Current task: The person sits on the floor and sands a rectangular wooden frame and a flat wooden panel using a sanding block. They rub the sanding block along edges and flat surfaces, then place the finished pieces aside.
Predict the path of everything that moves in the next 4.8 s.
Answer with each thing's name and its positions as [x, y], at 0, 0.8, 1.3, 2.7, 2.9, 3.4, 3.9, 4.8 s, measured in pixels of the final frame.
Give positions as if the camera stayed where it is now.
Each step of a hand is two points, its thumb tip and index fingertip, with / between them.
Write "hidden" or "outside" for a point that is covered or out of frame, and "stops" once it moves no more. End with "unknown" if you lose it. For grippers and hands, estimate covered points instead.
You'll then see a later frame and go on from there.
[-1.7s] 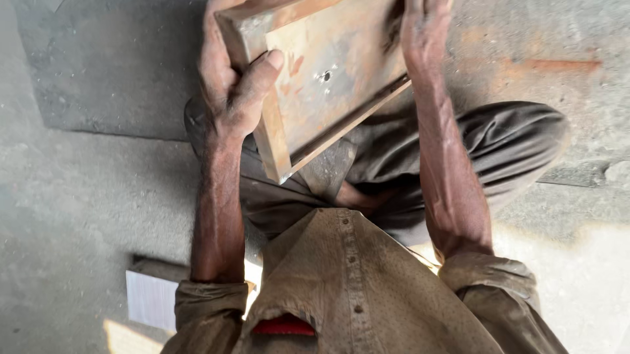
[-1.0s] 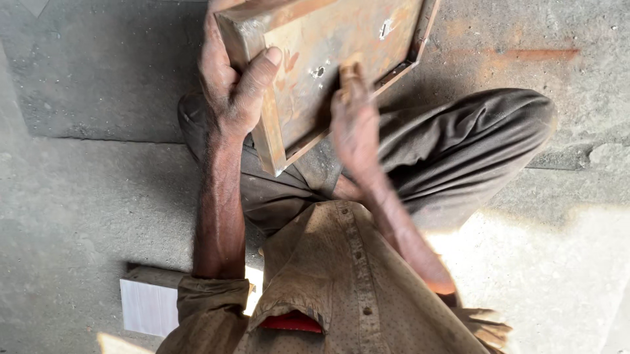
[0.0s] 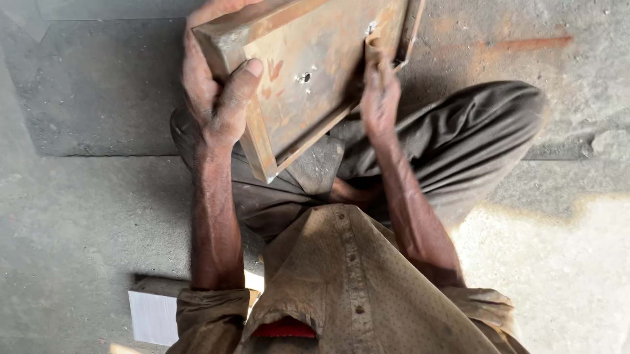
pink panel with round hole and slot: [320, 71] [321, 66] [304, 89] [315, 61] [314, 80] [314, 76] [310, 85] [311, 82]
brown sandpaper piece: [373, 51] [353, 109] [428, 75] [529, 1] [498, 30] [396, 77] [405, 76] [379, 30]
left hand: [256, 64]/[229, 6] [261, 52]/[245, 22] [235, 86]/[199, 54] [205, 75]/[214, 77] [230, 89]/[240, 85] [213, 100]/[243, 84] [213, 115]/[240, 98] [211, 114]/[246, 104]
right hand: [374, 57]/[381, 33] [351, 119]/[343, 98] [427, 94]/[423, 84] [522, 23]/[537, 3] [513, 39]/[516, 20] [390, 93]/[400, 56] [375, 62]/[405, 24] [354, 24]/outside

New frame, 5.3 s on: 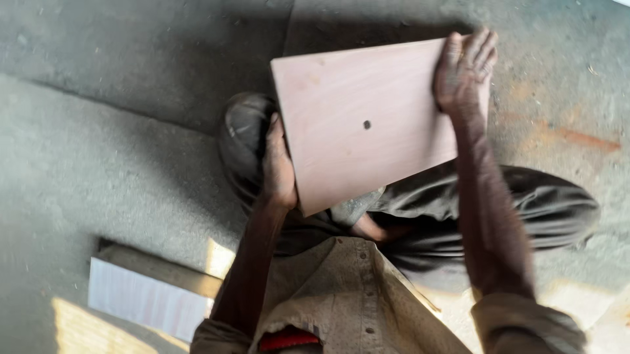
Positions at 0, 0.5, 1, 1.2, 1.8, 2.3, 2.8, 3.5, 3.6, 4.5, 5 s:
pink panel with round hole and slot: [382, 118] [386, 116] [383, 117] [382, 117] [384, 117] [377, 114] [383, 112] [375, 118] [370, 123] [368, 120] [377, 117]
brown sandpaper piece: [465, 64] [434, 57] [373, 43] [366, 51] [473, 135] [464, 140] [453, 127] [311, 80] [425, 56] [429, 138] [293, 167]
left hand: [269, 120]/[299, 110] [276, 120]/[307, 110] [268, 129]/[297, 114] [265, 131]/[299, 119] [272, 115]/[299, 102] [265, 115]/[297, 102] [276, 109]/[308, 99] [261, 128]/[290, 116] [256, 129]/[286, 116] [257, 124]/[279, 106] [261, 118]/[292, 106]
right hand: [451, 43]/outside [419, 56]/[455, 5] [365, 80]/[385, 28] [364, 108]/[378, 60] [462, 112]/[498, 74] [458, 110]/[503, 83] [444, 107]/[480, 73] [317, 105]/[316, 61] [411, 61]/[429, 20] [401, 138]/[430, 118] [290, 193]/[305, 143]

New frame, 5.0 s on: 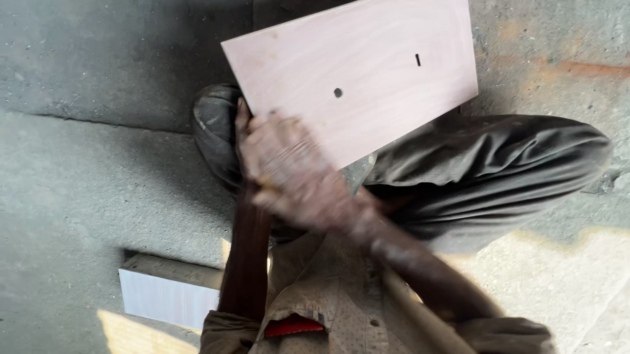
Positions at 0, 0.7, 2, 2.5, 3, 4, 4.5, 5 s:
pink panel with round hole and slot: [356, 83] [362, 86] [378, 73] [362, 89] [357, 86] [364, 88] [367, 82] [366, 74]
brown sandpaper piece: [274, 148] [454, 4] [303, 158] [403, 8] [404, 116] [249, 83] [404, 112] [362, 119]
left hand: [237, 105]/[268, 87] [250, 110]/[279, 93] [271, 96]/[287, 82] [251, 113]/[281, 94] [248, 105]/[279, 88] [257, 109]/[285, 97] [262, 98]/[293, 88] [259, 87]/[292, 74]
right hand: [276, 175]/[280, 121] outside [287, 205]/[279, 145] [368, 5]/outside [365, 124]/[406, 92] [267, 96]/[265, 32] [374, 120]/[402, 88] [362, 128]/[375, 93]

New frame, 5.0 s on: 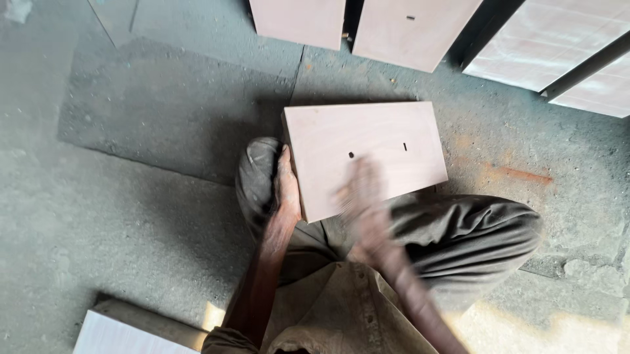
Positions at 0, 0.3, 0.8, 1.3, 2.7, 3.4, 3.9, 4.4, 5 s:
pink panel with round hole and slot: [364, 154] [367, 149] [375, 109] [347, 99] [396, 141] [373, 133] [357, 130] [349, 127] [345, 126]
brown sandpaper piece: [359, 187] [395, 194] [466, 194] [458, 189] outside outside outside outside outside
pink panel with arrow cutout: [298, 20] [298, 20] [298, 20] [298, 20] outside outside outside outside outside
left hand: [283, 151]/[308, 148] [309, 144]/[315, 140] [360, 122]/[350, 82] [333, 116]/[342, 73] [399, 144]/[390, 105] [403, 135]/[369, 106] [385, 139]/[355, 102] [381, 135]/[352, 100] [378, 134]/[349, 101]
right hand: [359, 193]/[370, 169] [398, 215]/[391, 176] [472, 207]/[491, 177] [460, 206]/[477, 179] outside outside outside outside outside

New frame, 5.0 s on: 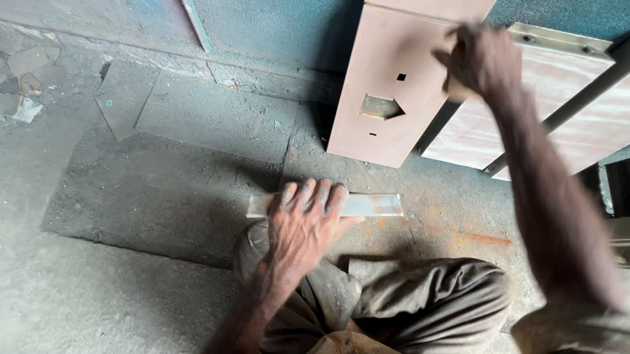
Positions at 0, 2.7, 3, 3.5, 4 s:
pink panel with round hole and slot: [330, 206] [391, 100] [392, 98] [396, 105] [326, 77]
brown sandpaper piece: [458, 84] [430, 231] [431, 159] [440, 155] [373, 129]
pink panel with arrow cutout: [397, 81] [397, 81] [397, 81] [430, 30] outside
taller pink panel with arrow cutout: [433, 8] [433, 8] [433, 8] outside outside
left hand: [362, 217]/[335, 191] [402, 59]/outside [375, 92]/[327, 47] [378, 96]/[351, 55] [301, 74]/[283, 38]
right hand: [437, 59]/[451, 42] [426, 208]/[435, 197] [419, 136]/[434, 116] [411, 140]/[422, 137] [348, 118]/[357, 99]

